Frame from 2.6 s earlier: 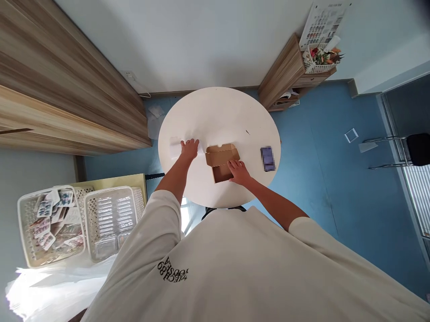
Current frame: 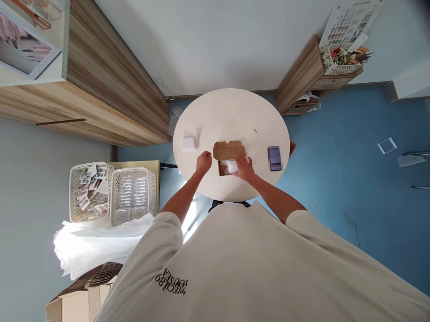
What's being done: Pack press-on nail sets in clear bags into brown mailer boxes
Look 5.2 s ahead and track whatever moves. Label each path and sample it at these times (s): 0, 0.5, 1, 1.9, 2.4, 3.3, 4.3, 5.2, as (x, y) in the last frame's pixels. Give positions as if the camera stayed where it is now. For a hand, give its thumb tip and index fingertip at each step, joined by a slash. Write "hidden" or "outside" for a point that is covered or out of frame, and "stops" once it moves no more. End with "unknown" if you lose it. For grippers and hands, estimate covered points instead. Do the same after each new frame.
white wrapped nail packet: (189, 142) (190, 140) (189, 139) (229, 167) (226, 163) (225, 163) (225, 163) hidden
left hand: (209, 157)/(212, 154) (188, 144)/(181, 145) (191, 145)/(187, 144) (225, 169)/(229, 162) (227, 175)/(232, 166) (217, 148)/(216, 147) (215, 147)/(219, 152) (215, 173)/(220, 167)

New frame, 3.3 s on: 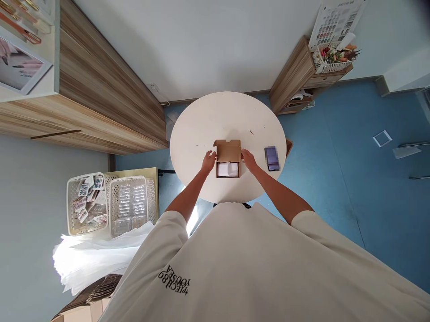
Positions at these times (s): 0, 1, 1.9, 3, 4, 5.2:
left hand: (214, 152)/(213, 151) (212, 151)/(216, 155) (213, 177)/(218, 171) (212, 170)/(216, 165) (216, 163)/(218, 159) (214, 162)/(218, 157)

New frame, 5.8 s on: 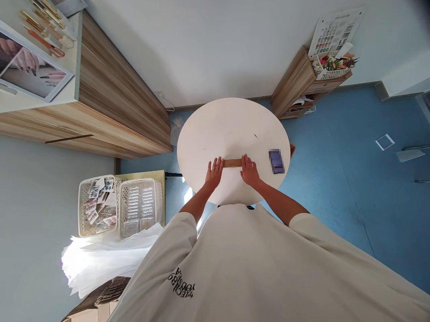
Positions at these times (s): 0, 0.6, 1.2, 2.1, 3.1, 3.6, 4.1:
brown cardboard mailer box: (232, 163) (232, 169) (231, 174) (241, 164) (333, 148) (314, 155) (314, 155)
left hand: (220, 172)/(223, 158) (219, 179)/(223, 168) (219, 188)/(223, 176) (233, 180)/(233, 165) (312, 164)/(315, 149) (301, 164)/(304, 151) (276, 167)/(275, 154)
right hand: (241, 171)/(242, 156) (240, 175)/(242, 165) (240, 185)/(238, 175) (244, 175)/(248, 164) (325, 166)/(331, 158) (313, 166)/(309, 160) (289, 164)/(284, 158)

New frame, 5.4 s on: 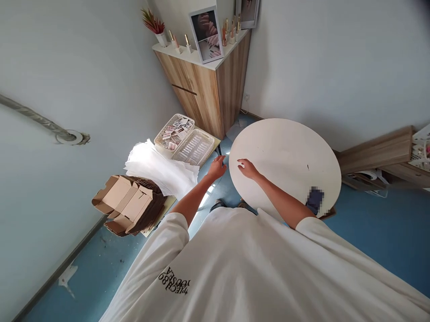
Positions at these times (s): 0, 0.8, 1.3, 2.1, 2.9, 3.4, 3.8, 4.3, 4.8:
small clear plastic case: hidden hidden (188, 160) (184, 158) (226, 145) (266, 171) (271, 182) stops
left hand: (225, 166)/(227, 156) (181, 156)/(185, 153) (182, 159)/(183, 155) (177, 157)/(183, 153) (219, 145)/(222, 137) (262, 176)/(261, 166) (269, 188)/(268, 177) (268, 188)/(268, 179) (270, 178)/(268, 177)
right hand: (239, 166)/(236, 161) (196, 156)/(193, 155) (192, 158)/(189, 158) (186, 160)/(185, 158) (232, 148)/(233, 146) (270, 176)/(272, 175) (276, 187)/(277, 186) (278, 188)/(277, 184) (279, 183)/(276, 181)

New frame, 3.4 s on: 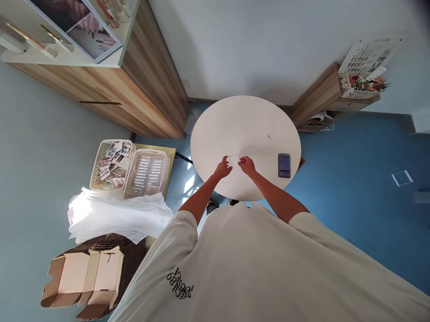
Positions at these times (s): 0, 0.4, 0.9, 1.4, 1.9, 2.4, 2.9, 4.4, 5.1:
small clear plastic case: (233, 160) (243, 167) (244, 166) (244, 165) (243, 164) stops
left hand: (231, 168)/(227, 157) (243, 174)/(238, 164) (242, 175)/(239, 165) (240, 165)/(238, 163) (240, 164)/(238, 163) (240, 162)/(238, 161) (238, 172)/(236, 163) (206, 166)/(206, 159) (126, 181)/(128, 173)
right hand: (239, 163)/(240, 161) (249, 170)/(249, 168) (250, 171)/(248, 167) (249, 165)/(246, 165) (247, 165)/(246, 168) (248, 165)/(244, 165) (251, 160)/(248, 156) (227, 157)/(222, 154) (155, 172)/(150, 173)

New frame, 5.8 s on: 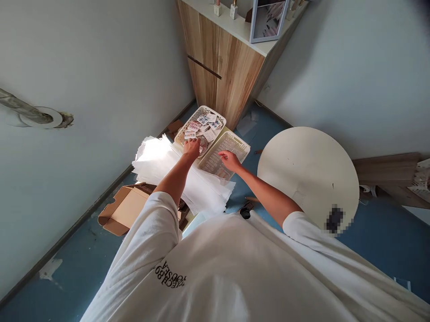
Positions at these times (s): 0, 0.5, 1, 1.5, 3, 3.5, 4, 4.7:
pink press-on nail card: hidden (202, 143) (245, 152) (297, 179) (301, 198) (301, 198) (304, 193) (300, 191)
left hand: (201, 150)/(201, 142) (203, 145)/(204, 144) (240, 149)/(243, 146) (285, 172)/(287, 169) (297, 192)/(296, 185) (303, 189)/(299, 180) (305, 190)/(305, 184) (294, 199)/(298, 193)
right hand: (222, 157)/(216, 155) (221, 155)/(217, 153) (245, 152)/(245, 148) (297, 181)/(297, 180) (309, 199)/(308, 192) (310, 195)/(310, 188) (313, 199)/(313, 190) (302, 205)/(301, 195)

